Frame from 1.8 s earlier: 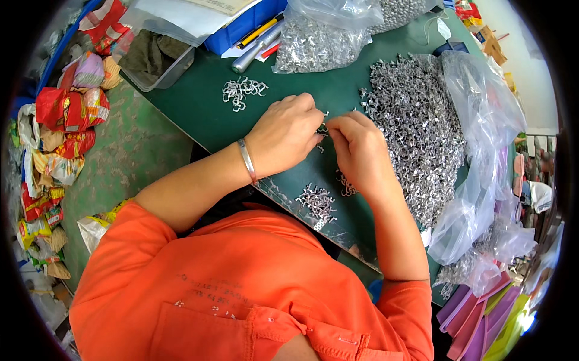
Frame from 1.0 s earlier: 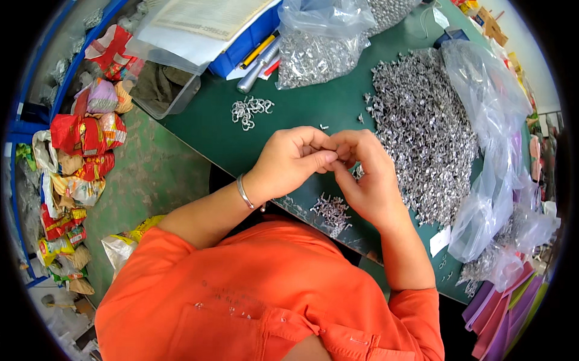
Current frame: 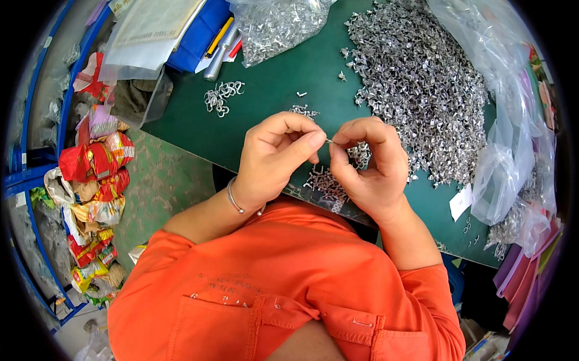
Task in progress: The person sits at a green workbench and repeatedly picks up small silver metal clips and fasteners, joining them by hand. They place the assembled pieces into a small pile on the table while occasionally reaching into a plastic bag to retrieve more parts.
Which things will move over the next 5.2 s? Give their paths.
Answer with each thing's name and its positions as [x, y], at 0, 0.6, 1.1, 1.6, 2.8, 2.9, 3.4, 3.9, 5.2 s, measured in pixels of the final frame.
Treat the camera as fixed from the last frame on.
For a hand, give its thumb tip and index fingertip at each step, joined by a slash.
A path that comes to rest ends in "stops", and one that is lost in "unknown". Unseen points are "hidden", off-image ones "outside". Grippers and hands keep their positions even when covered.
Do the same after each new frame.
curved silver metal hook: [328, 141] [242, 82] hidden hidden hidden hidden hidden hidden hidden
left hand: [314, 135]/[319, 133] [235, 89]/[233, 82] [215, 87]/[215, 82] [297, 99]/[292, 90] [294, 113]/[297, 106] [296, 115]/[296, 108] [324, 124]/[321, 116] [301, 136]/[304, 128] [302, 120]/[304, 109]
right hand: [333, 144]/[347, 133] [351, 140]/[355, 129] [355, 137]/[355, 133] [357, 136]/[355, 132] [344, 134]/[340, 129] [338, 137]/[336, 129] [326, 141]/[334, 133] [335, 135]/[336, 129] [329, 142]/[329, 135]

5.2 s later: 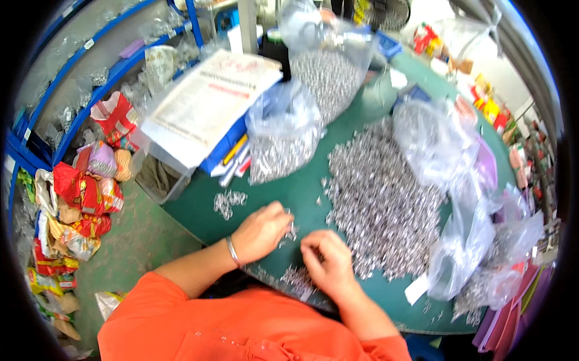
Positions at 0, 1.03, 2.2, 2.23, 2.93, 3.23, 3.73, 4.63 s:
curved silver metal hook: hidden hidden [308, 245] [308, 245] [240, 196] hidden hidden hidden
left hand: [287, 229]/[290, 221] [301, 240]/[302, 234] [297, 248]/[298, 242] [296, 248]/[298, 242] [239, 200]/[239, 195] [221, 191]/[223, 184] [298, 238]/[303, 230] [295, 243]/[300, 238]
right hand: [306, 248]/[306, 244] [306, 245]/[309, 241] [310, 250]/[321, 234] [310, 250]/[321, 235] [312, 245]/[314, 240] stops

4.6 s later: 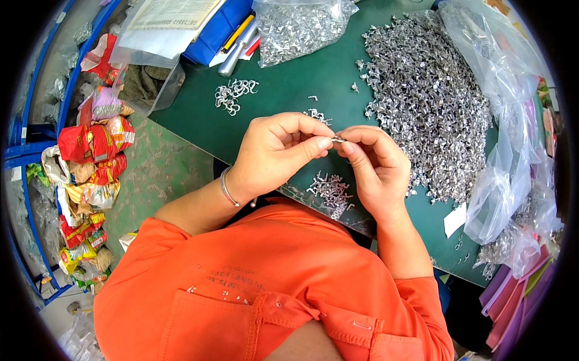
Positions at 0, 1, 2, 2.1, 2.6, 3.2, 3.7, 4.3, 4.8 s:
left hand: [324, 142]/[329, 136] [322, 147]/[323, 130] [291, 106]/[293, 98] [318, 118]/[317, 107] [328, 140]/[337, 126] [330, 147]/[329, 138] [321, 142]/[320, 135] [263, 102]/[267, 96] [319, 129]/[319, 121]
right hand: [341, 144]/[344, 139] [342, 152]/[353, 138] [363, 145]/[362, 140] [364, 144]/[363, 139] [338, 146]/[347, 135] [343, 148]/[350, 138] [350, 148]/[351, 143] [347, 126]/[340, 119] [341, 124]/[335, 117]

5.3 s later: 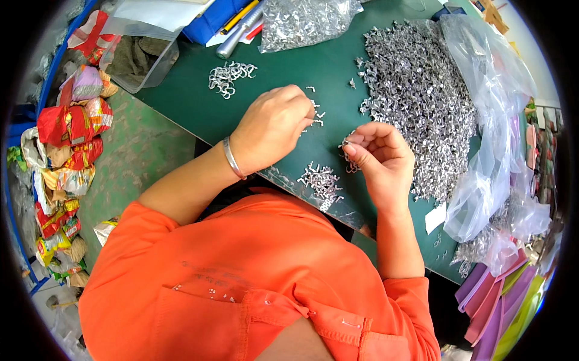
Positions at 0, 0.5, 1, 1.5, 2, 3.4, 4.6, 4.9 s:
small silver metal clip: [346, 141] [348, 158] [343, 165] hidden hidden hidden hidden hidden
small silver metal clip: hidden hidden hidden hidden hidden [314, 152] [328, 182] hidden
left hand: [308, 118]/[306, 116] [310, 120]/[312, 112] [332, 165]/[334, 160] [290, 117]/[293, 115] [287, 131]/[286, 127] [302, 152]/[306, 134] [312, 177]/[318, 174] [286, 125]/[290, 120]
right hand: [347, 149]/[355, 133] [345, 163]/[370, 142] [348, 168]/[369, 150] [348, 183]/[352, 185] [315, 141]/[312, 136] [334, 158]/[334, 151] [333, 189]/[337, 181] [344, 173]/[345, 169]

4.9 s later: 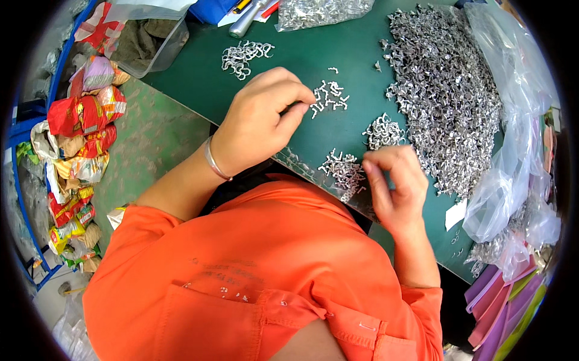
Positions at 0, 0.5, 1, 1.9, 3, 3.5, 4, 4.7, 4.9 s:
left hand: [305, 109]/[310, 103] [308, 113]/[307, 106] [312, 108]/[313, 105] [341, 148]/[344, 141] [336, 145]/[345, 125] [342, 107]/[338, 71] [326, 87]/[326, 72] [322, 82]/[321, 70] [321, 84]/[321, 73]
right hand: [367, 162]/[368, 158] [351, 110]/[354, 106] [355, 112]/[357, 107] [354, 152]/[371, 142] [363, 152]/[367, 147] [486, 136]/[490, 128] unknown

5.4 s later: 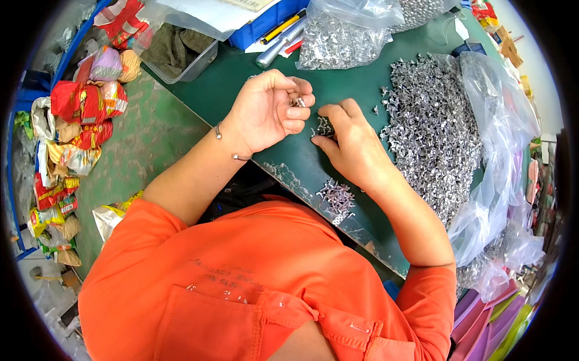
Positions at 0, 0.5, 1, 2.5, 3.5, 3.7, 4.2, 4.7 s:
bunch of small silver metal clips: [298, 103] hidden hidden [313, 130] [340, 186] [331, 197] [337, 184] [332, 188]
small silver metal clip: hidden hidden hidden [330, 120] [360, 182] [361, 187] [357, 197] [355, 198]
left hand: [292, 80]/[306, 89] [308, 99]/[318, 102] [312, 127]/[309, 117] [321, 101]/[336, 117] [344, 167]/[358, 170] [350, 182]/[356, 181] [348, 195]/[347, 194] [342, 197]/[345, 194]
right hand: [320, 140]/[323, 115] [336, 126]/[338, 121] [346, 138]/[344, 131] [342, 126]/[342, 123] [362, 187]/[368, 182] [363, 191]/[368, 189] [357, 203]/[376, 191] [355, 205]/[369, 200]

